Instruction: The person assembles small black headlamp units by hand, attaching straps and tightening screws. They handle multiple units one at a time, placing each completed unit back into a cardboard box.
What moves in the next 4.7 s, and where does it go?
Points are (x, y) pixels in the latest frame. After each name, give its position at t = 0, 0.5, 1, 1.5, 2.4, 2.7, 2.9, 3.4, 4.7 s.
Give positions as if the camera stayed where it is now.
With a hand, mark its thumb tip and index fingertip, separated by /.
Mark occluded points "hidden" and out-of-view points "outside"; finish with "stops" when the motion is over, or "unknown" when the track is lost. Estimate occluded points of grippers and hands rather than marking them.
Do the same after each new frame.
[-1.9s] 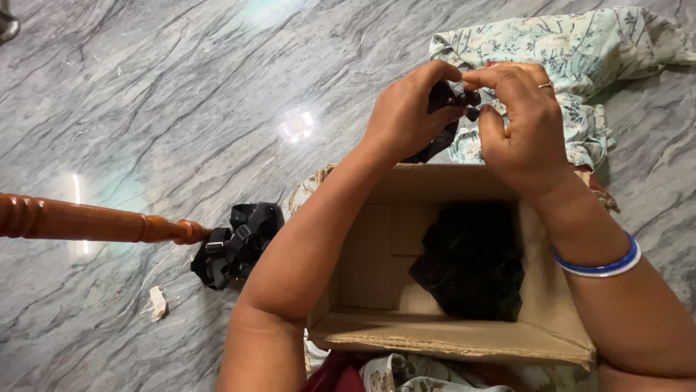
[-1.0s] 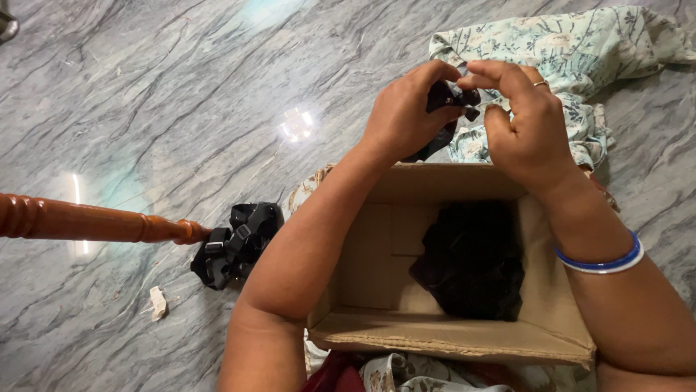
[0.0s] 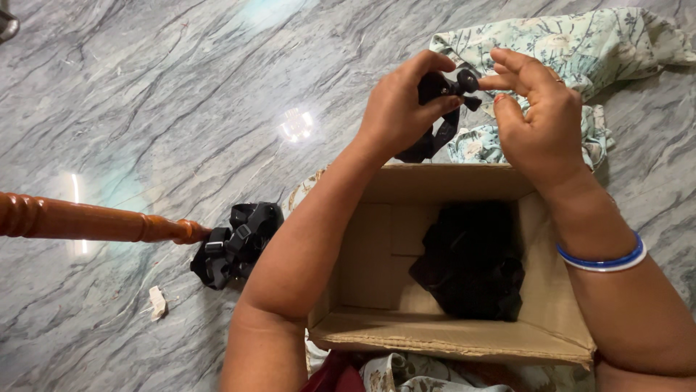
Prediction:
left hand: (459, 104)/(447, 68) (464, 118)/(457, 79) (452, 99)/(440, 62) (457, 108)/(448, 67) (464, 120)/(462, 73) (458, 113)/(452, 67) stops
right hand: (506, 95)/(498, 51) (503, 99)/(487, 58) (499, 102)/(481, 65) (505, 99)/(498, 51) (510, 109)/(492, 57) (515, 103)/(499, 52) (511, 110)/(498, 55) (517, 106)/(503, 51) (486, 119)/(493, 56)

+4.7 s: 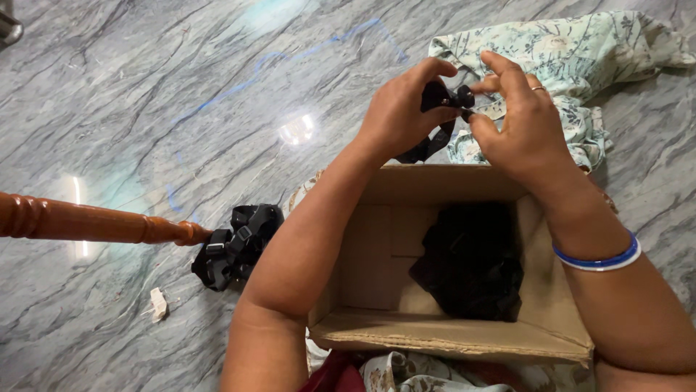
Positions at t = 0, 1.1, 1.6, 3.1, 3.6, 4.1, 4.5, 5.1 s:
left hand: (456, 115)/(450, 72) (459, 117)/(457, 73) (459, 105)/(454, 69) (453, 79)/(447, 69) stops
right hand: (482, 121)/(487, 60) (467, 113)/(487, 56) (469, 109)/(490, 60) (489, 84)/(498, 62) (485, 96)/(504, 61) (491, 84)/(501, 59) (487, 79)/(505, 53) (492, 87)/(509, 60)

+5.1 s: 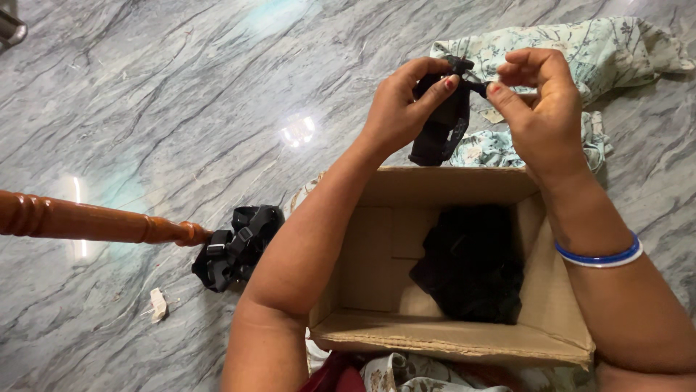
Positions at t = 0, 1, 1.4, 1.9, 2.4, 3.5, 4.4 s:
right hand: (494, 89)/(511, 63) (488, 102)/(503, 68) (483, 98)/(500, 66) (479, 106)/(491, 70) (494, 81)/(489, 77) (500, 80)/(490, 73) (486, 96)/(493, 76)

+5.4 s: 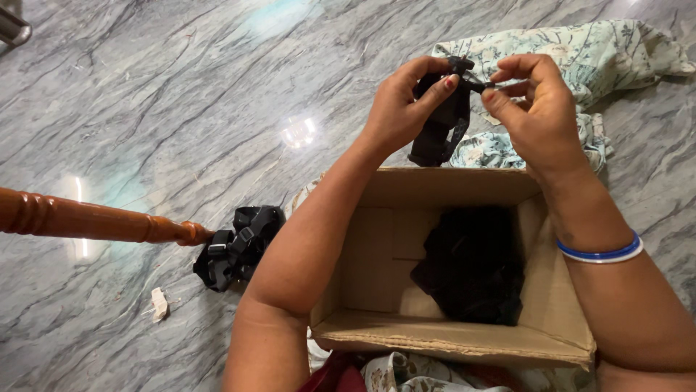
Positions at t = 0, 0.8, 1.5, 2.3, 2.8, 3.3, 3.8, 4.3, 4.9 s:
right hand: (486, 93)/(499, 67) (491, 91)/(505, 60) (494, 85)/(495, 66) (485, 91)/(486, 80) (484, 103)/(493, 87) stops

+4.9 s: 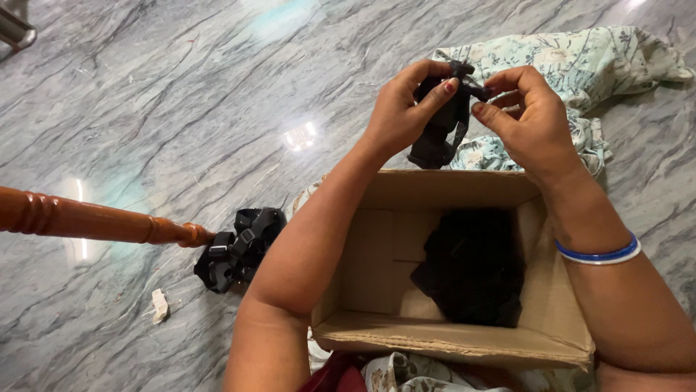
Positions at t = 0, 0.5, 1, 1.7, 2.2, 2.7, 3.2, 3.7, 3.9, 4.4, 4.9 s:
right hand: (479, 106)/(489, 91) (481, 94)/(485, 88) (484, 97)/(488, 92) (483, 98)/(484, 94) (492, 92)/(482, 102) (494, 91)/(486, 95) (492, 92)/(486, 85) (493, 98)/(499, 76) (496, 91)/(495, 81) (491, 94)/(494, 80) (489, 93)/(489, 83)

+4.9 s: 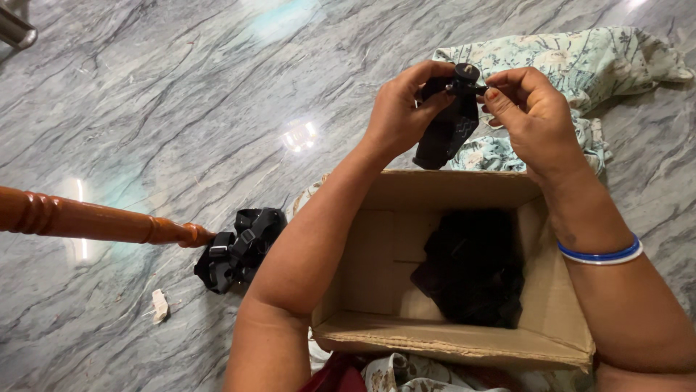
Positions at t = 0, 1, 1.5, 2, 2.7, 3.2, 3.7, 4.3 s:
left hand: (452, 98)/(452, 71) (454, 95)/(454, 69) (454, 96)/(454, 70) (452, 97)/(452, 71) (451, 94)/(451, 68) (452, 93)/(452, 67) (448, 90)/(449, 65) (444, 83)/(444, 58)
right hand: (489, 92)/(489, 82) (499, 86)/(491, 87) (488, 98)/(499, 82) (495, 80)/(489, 83) (499, 86)/(487, 85) (495, 97)/(489, 80) (509, 84)/(492, 86) (507, 87)/(494, 88)

